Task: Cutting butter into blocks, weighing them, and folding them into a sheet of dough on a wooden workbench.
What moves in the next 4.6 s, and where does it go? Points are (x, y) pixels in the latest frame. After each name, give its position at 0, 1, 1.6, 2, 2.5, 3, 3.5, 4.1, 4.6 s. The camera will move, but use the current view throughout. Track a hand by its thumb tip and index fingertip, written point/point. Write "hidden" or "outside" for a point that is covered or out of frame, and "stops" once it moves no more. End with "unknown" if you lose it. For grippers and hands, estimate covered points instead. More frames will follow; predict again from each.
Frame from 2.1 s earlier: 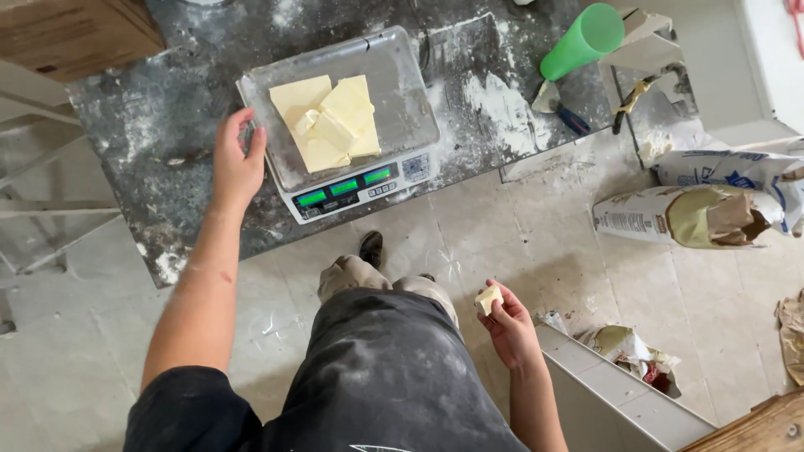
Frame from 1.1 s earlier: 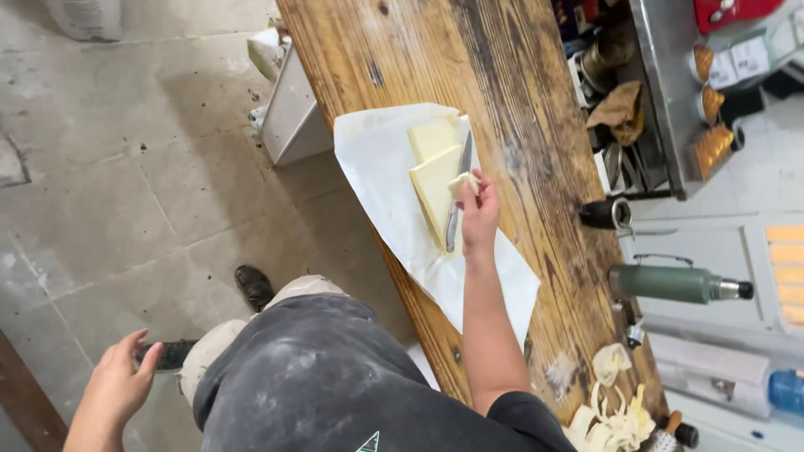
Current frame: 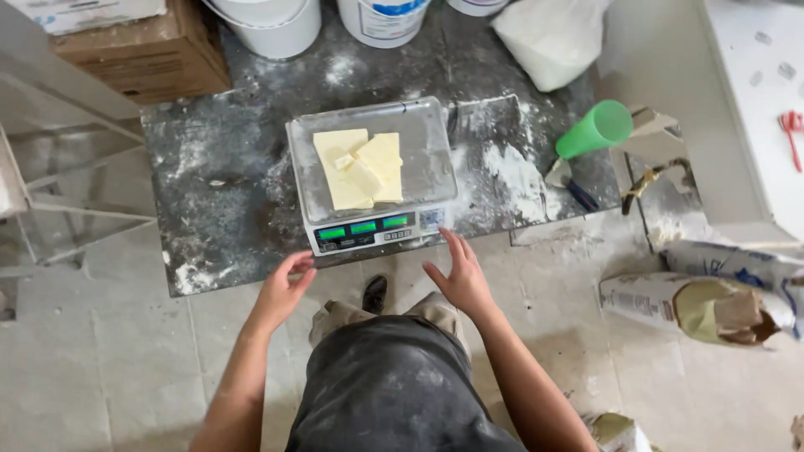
long butter slab: (386, 161) (386, 161) (386, 161) (386, 161) (389, 166) (389, 178) (401, 178) (425, 186) (322, 250)
square butter block: (371, 163) (371, 163) (378, 163) (372, 172) (310, 242) (290, 291) (272, 315) (303, 251) (316, 220)
small rectangular butter piece: (361, 178) (295, 104) (263, 170) (240, 177) (228, 200) (211, 262) (193, 293) (235, 235) (270, 208)
small butter chunk: (343, 161) (324, 192) (325, 192) (317, 189) (296, 216) (271, 268) (251, 291) (286, 231) hidden
left hand: (315, 271)/(311, 255) (318, 199)/(326, 191) (309, 198)/(334, 186) (301, 197)/(320, 183) (276, 234)/(294, 217) (252, 291)/(266, 268) (232, 321)/(246, 296) (271, 252)/(293, 231) (283, 236)/(308, 217)
right hand: (424, 269)/(440, 230) (369, 193)/(358, 177) (394, 183)/(362, 146) (376, 201)/(362, 144) (369, 170)/(397, 122) (362, 176)/(373, 127) (420, 188)/(390, 146) (428, 204)/(433, 183) (355, 192)/(360, 141)

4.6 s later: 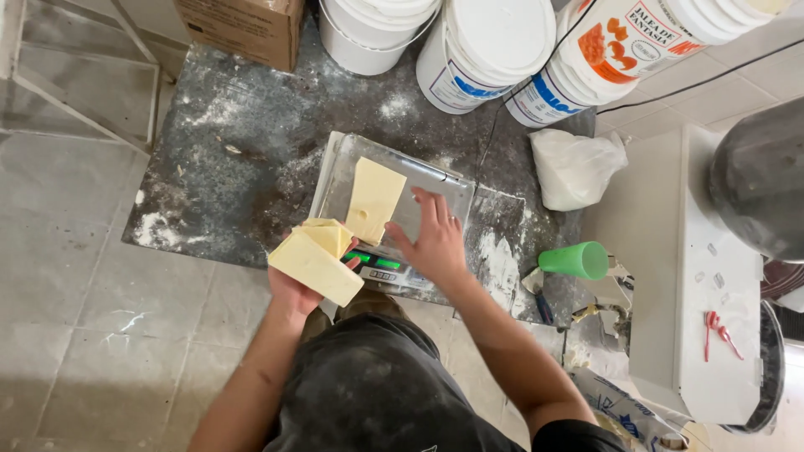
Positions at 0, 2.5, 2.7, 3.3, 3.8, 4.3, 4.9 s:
long butter slab: (314, 266) outside hidden hidden hidden hidden hidden
square butter block: (323, 236) outside outside hidden hidden hidden hidden
small rectangular butter piece: (344, 235) outside outside hidden hidden hidden hidden
left hand: (285, 238)/(317, 230) outside outside unknown

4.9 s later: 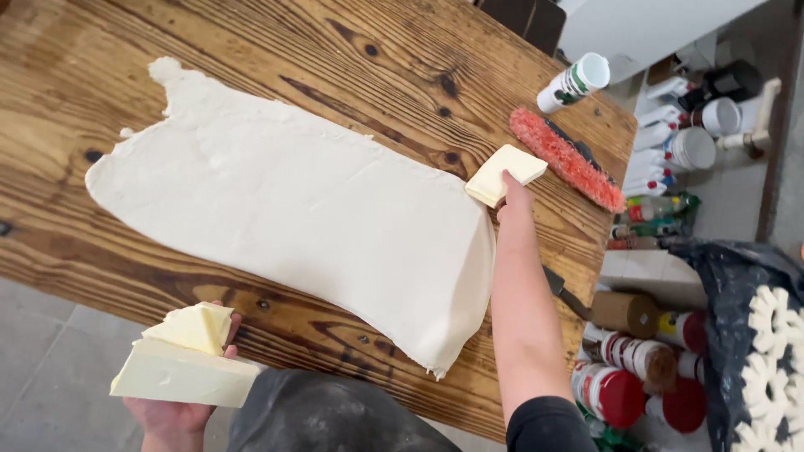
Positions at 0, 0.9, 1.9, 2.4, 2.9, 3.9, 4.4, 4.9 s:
wide tapered butter slab: (505, 175) (354, 202) (360, 183) (354, 213) (349, 203) stops
long butter slab: (183, 375) (180, 336) (242, 267) (232, 263) (261, 230) (274, 152) stops
square butter block: (185, 328) (179, 291) (250, 224) (237, 220) (207, 182) (223, 230) (266, 229) (315, 162)
small rectangular butter piece: (217, 321) (205, 283) (266, 223) (252, 212) (241, 207) (220, 197) (241, 203) (283, 218)
small butter chunk: hidden hidden hidden hidden (166, 150) (180, 186) (214, 185) (234, 218)
left hand: (134, 346)/(191, 303) (127, 291)/(175, 265) (200, 208)/(225, 194) (198, 201)/(215, 186) (180, 177)/(162, 156) (155, 197)/(203, 187) (207, 188)/(227, 182) (288, 233)/(286, 208)
right hand: (503, 168)/(505, 176) (371, 171)/(375, 143) (353, 188)/(387, 160) (353, 174)/(368, 156) (267, 252)/(277, 225) (238, 147)/(249, 118) (242, 236)/(262, 201) (300, 147)/(319, 114)

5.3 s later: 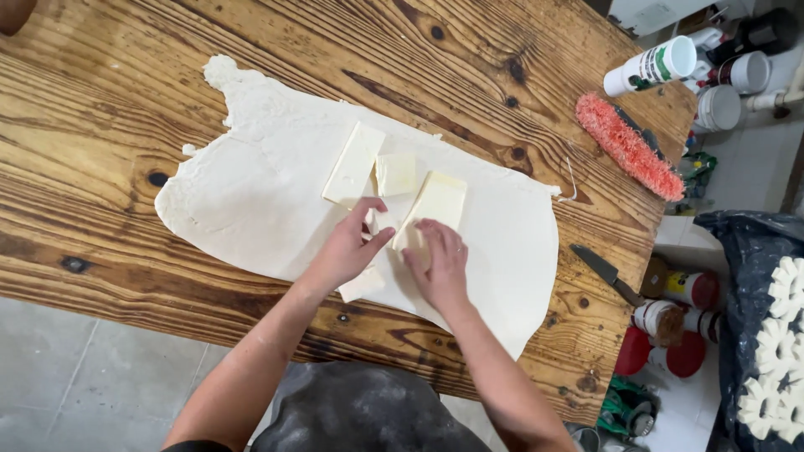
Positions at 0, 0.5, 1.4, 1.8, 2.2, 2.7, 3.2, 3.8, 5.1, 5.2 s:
small rectangular butter piece: (374, 223) (373, 266) (380, 216) (380, 216) (380, 216) (380, 216) hidden hidden hidden hidden
small butter chunk: (361, 285) (339, 264) (346, 267) (348, 268) (348, 268) (348, 268) hidden hidden hidden hidden
sheet of dough: (367, 207) (367, 207) (367, 207) (367, 207) (367, 207) (387, 225) (422, 234) (391, 221) (394, 224) (393, 228)
left hand: (391, 235)/(383, 210) (337, 274)/(348, 249) (389, 242)/(379, 198) (395, 229)/(401, 184) (335, 133)/(332, 112) (323, 191)/(305, 151) (368, 262)/(372, 214) (421, 320)/(412, 284) (411, 205)/(389, 197) (416, 133)/(401, 112)
right hand: (399, 255)/(410, 226) (369, 280)/(376, 255) (450, 290)/(467, 263) (451, 290)/(467, 263) (451, 292)/(468, 264) (451, 291)/(470, 263) (522, 324)/(548, 329) (419, 307)/(434, 269) (454, 151)/(462, 134) (459, 160)/(470, 140)

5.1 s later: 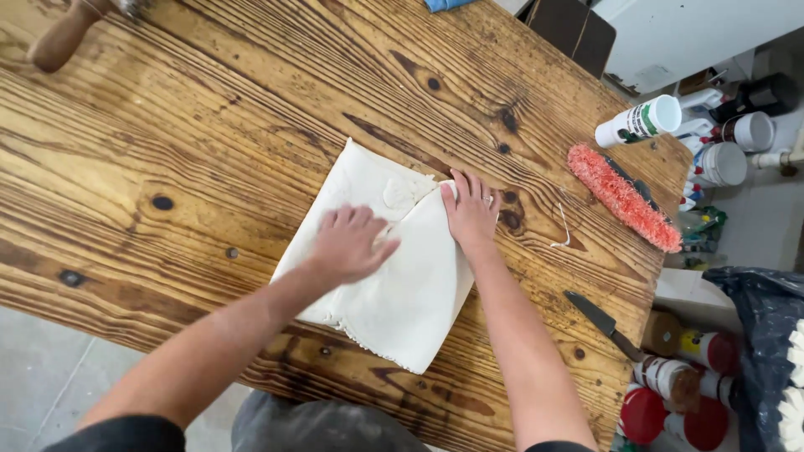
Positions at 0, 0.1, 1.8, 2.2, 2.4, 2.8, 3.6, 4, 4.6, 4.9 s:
left hand: (396, 238)/(378, 230) (405, 171)/(392, 152) (237, 213)/(214, 181) (240, 222)/(217, 189) (246, 216)/(218, 189) (240, 212)/(210, 187) (277, 216)/(263, 197) (413, 338)/(435, 319) (429, 266)/(437, 236) (443, 248)/(443, 222)
right hand: (444, 189)/(452, 175) (448, 198)/(460, 181) (463, 132)/(452, 156) unknown

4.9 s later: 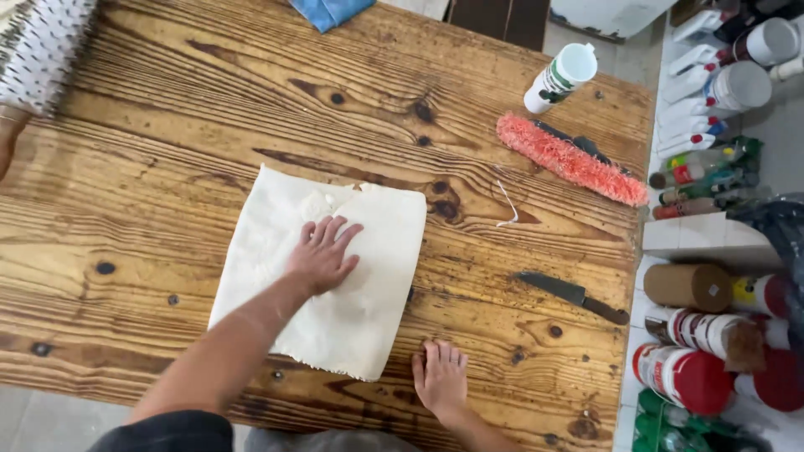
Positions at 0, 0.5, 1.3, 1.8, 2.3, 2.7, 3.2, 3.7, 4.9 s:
left hand: (358, 253)/(360, 227) (393, 206)/(384, 181) (406, 206)/(405, 186) (411, 284)/(431, 267) (422, 287)/(431, 270) (384, 350)/(407, 325) (380, 396)/(407, 365) (184, 282)/(167, 265) (183, 287)/(161, 267)
right hand: (414, 360)/(424, 350) (412, 364)/(422, 354) (410, 369)/(419, 355) (411, 366)/(419, 354) (413, 365)/(421, 354) (409, 366)/(422, 354) (416, 361)/(426, 357) (528, 290)/(536, 311) (263, 281)/(260, 260)

